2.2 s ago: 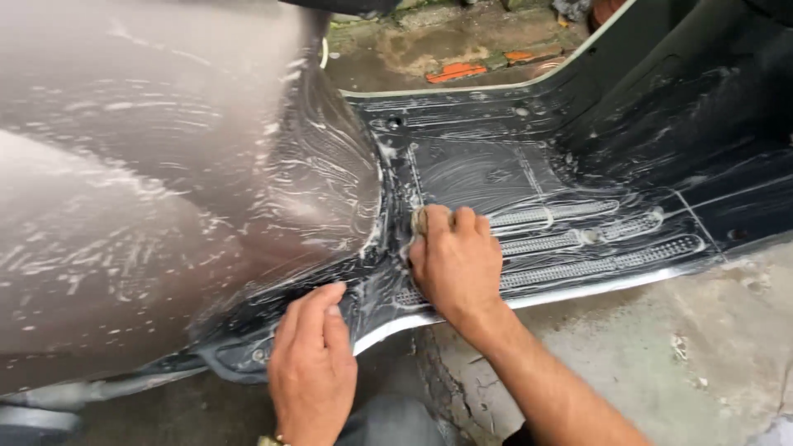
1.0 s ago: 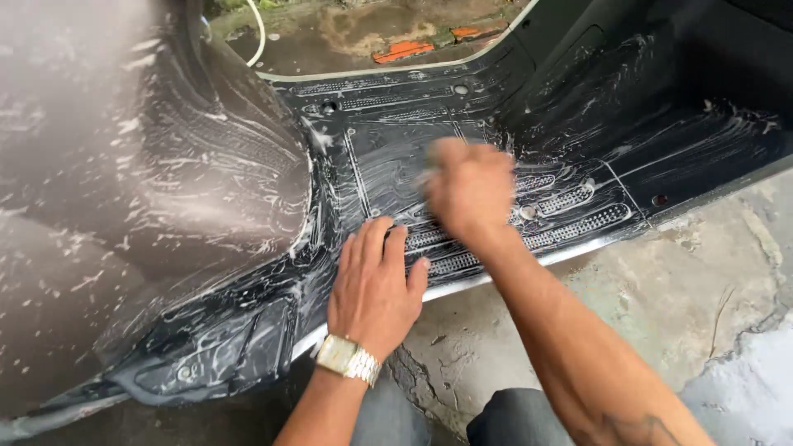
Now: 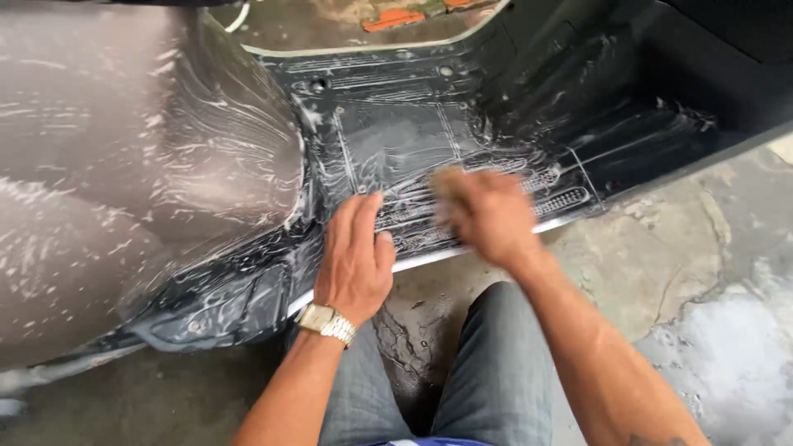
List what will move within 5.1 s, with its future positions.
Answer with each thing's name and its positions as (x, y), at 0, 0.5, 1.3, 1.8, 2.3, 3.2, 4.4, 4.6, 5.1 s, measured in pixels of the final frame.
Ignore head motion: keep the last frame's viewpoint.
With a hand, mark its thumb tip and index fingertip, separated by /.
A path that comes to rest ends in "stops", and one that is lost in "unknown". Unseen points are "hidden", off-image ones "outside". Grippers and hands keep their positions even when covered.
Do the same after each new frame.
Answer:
yellowish wash cloth: (446, 191) (447, 195) (538, 90) (628, 98) (437, 187) (432, 212) (415, 128) (365, 120) (367, 153)
left hand: (383, 233)/(379, 194) (404, 233)/(391, 194) (417, 234)/(399, 204) (415, 229)/(396, 201) (413, 226)/(390, 185) (426, 230)/(418, 201) (407, 143)/(406, 120) (360, 116)/(349, 108) (352, 142)/(341, 143)
right hand: (454, 211)/(445, 183) (454, 214)/(449, 185) (548, 131)/(527, 88) (622, 119)/(651, 84) (437, 203)/(445, 180) (471, 186)/(477, 168) (492, 187)/(481, 181) stops

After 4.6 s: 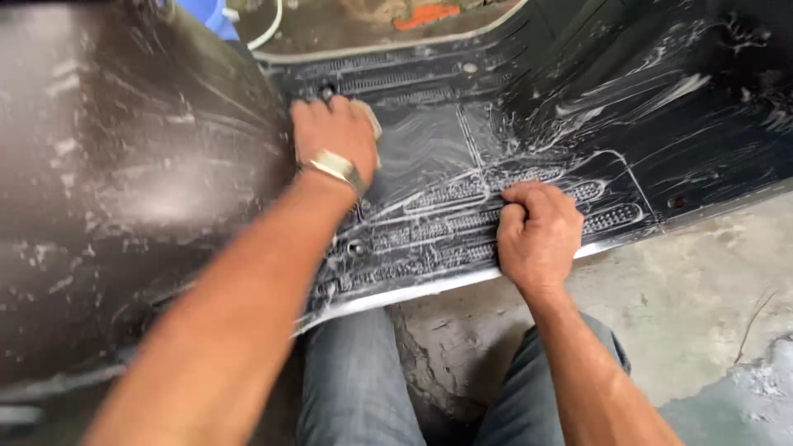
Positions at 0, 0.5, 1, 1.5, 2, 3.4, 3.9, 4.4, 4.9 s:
yellowish wash cloth: (369, 128) (374, 164) (421, 152) (425, 241) (376, 252) (470, 233) (412, 238) (473, 230) (662, 143)
left hand: (362, 123)/(352, 115) (354, 152)/(345, 153) (409, 165)/(416, 156) (409, 262)/(440, 239) (357, 278)/(379, 250) (462, 256)/(488, 209) (383, 254)/(386, 215) (387, 250)/(390, 229) (377, 250)/(385, 233)
right hand: (518, 202)/(503, 197) (519, 201)/(505, 196) (516, 205)/(507, 199) (518, 205)/(506, 200) (517, 202)/(504, 199) (517, 201)/(504, 195) (378, 270)/(403, 220) (457, 251)/(477, 218) (641, 153)/(663, 132)

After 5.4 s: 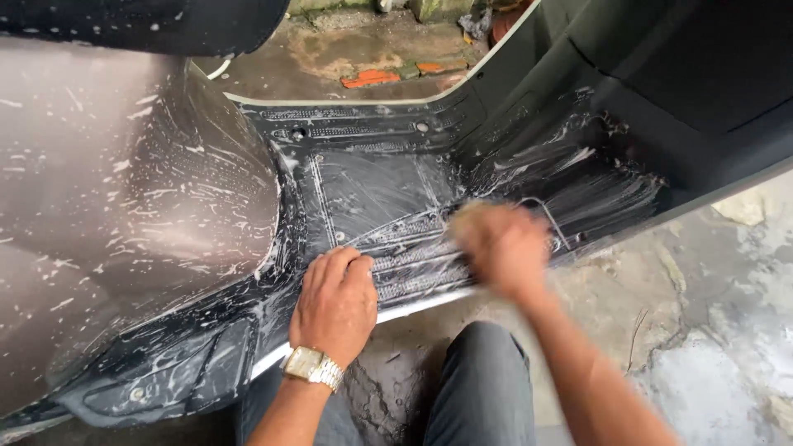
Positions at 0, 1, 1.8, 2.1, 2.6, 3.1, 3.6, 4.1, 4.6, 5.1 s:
yellowish wash cloth: (466, 224) (428, 261) (494, 240) (322, 284) (374, 280) (421, 269) (500, 237) (408, 199) (315, 191) (436, 173)
left hand: (369, 272)/(369, 261) (369, 275)/(371, 257) (368, 263)/(362, 234) (305, 269)/(322, 243) (303, 322)/(300, 287) (296, 320)/(294, 292) (407, 324)/(394, 252) (398, 315)/(410, 263) (400, 310)/(407, 275) (393, 314)/(413, 267)
right hand: (464, 236)/(476, 222) (429, 274)/(435, 249) (488, 251)/(504, 233) (314, 315)/(318, 277) (376, 289)/(363, 271) (414, 272)/(411, 265) (491, 251)/(511, 234) (413, 216)/(422, 205) (312, 212)/(316, 197) (427, 180)/(443, 162)

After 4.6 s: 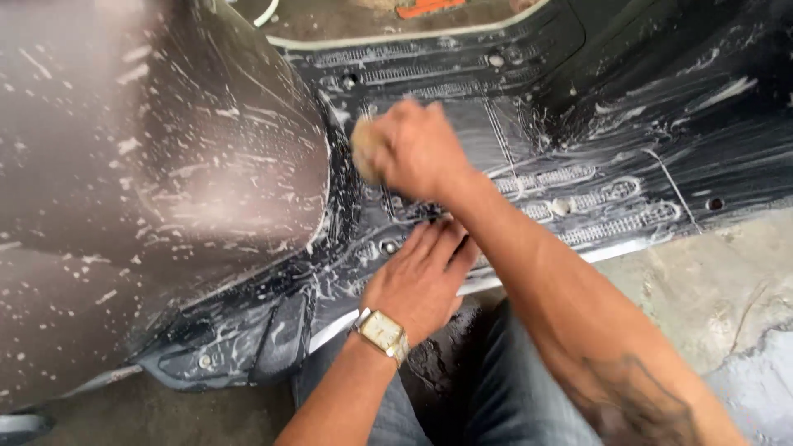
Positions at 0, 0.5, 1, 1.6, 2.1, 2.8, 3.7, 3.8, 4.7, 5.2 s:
yellowish wash cloth: (367, 149) (514, 121) (374, 150) (259, 121) (247, 153) (359, 162) (595, 51) outside (747, 127) (674, 177)
left hand: (464, 286)/(473, 247) (456, 292)/(481, 241) (457, 300)/(463, 239) (461, 285)/(477, 243) (471, 270)/(474, 242) (458, 299)/(455, 255) (461, 301)/(480, 235) (472, 299)/(482, 233) (486, 301)/(484, 228) (483, 301)/(484, 226)
right hand: (364, 174)/(369, 156) (501, 131)/(525, 106) (381, 144)/(385, 146) (260, 105)/(279, 82) (239, 145)/(259, 97) (358, 155)/(371, 148) (584, 81)/(587, 59) outside (714, 160)/(753, 127) (668, 192)/(679, 164)

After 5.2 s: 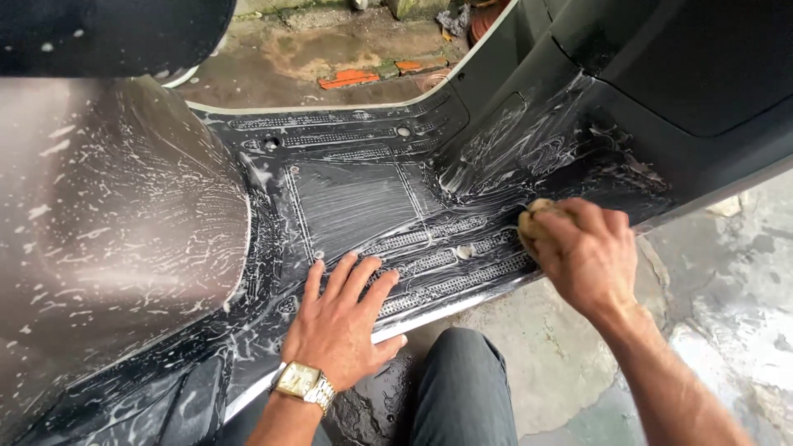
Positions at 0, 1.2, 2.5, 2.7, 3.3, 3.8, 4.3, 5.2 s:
yellowish wash cloth: (535, 225) (467, 265) (428, 202) (440, 203) (435, 162) (353, 172) (312, 199) (553, 204)
left hand: (400, 344)/(396, 273) (394, 342)/(395, 273) (409, 340)/(388, 272) (410, 339)/(388, 272) (407, 340)/(385, 270) (408, 335)/(380, 270) (404, 337)/(381, 271) (408, 339)/(386, 273)
right hand: (533, 237)/(537, 215) (482, 271)/(480, 275) (432, 215)/(438, 189) (440, 206)/(444, 202) (444, 186)/(433, 155) (352, 188)/(366, 179) (316, 198)/(322, 182) (553, 214)/(559, 199)

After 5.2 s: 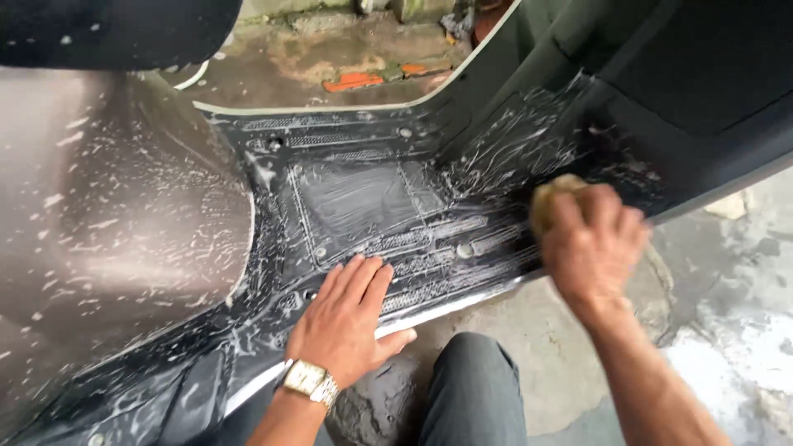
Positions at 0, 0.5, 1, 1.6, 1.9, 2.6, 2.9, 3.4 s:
yellowish wash cloth: (553, 202) (495, 233) (451, 277) (509, 265) (499, 265) (384, 341) (380, 333) (382, 300)
left hand: (409, 335)/(388, 269) (410, 332)/(387, 268) (407, 318)/(382, 268) (386, 300)/(377, 270) (385, 295)/(377, 266) (402, 330)/(389, 271) (384, 337)/(369, 302) (395, 319)/(381, 271)
right hand: (553, 212)/(559, 197) (492, 247)/(500, 228) (461, 292)/(463, 263) (525, 277)/(525, 260) (505, 278)/(507, 258) (402, 313)/(386, 250) (435, 262)/(435, 233) (441, 262)/(436, 238)

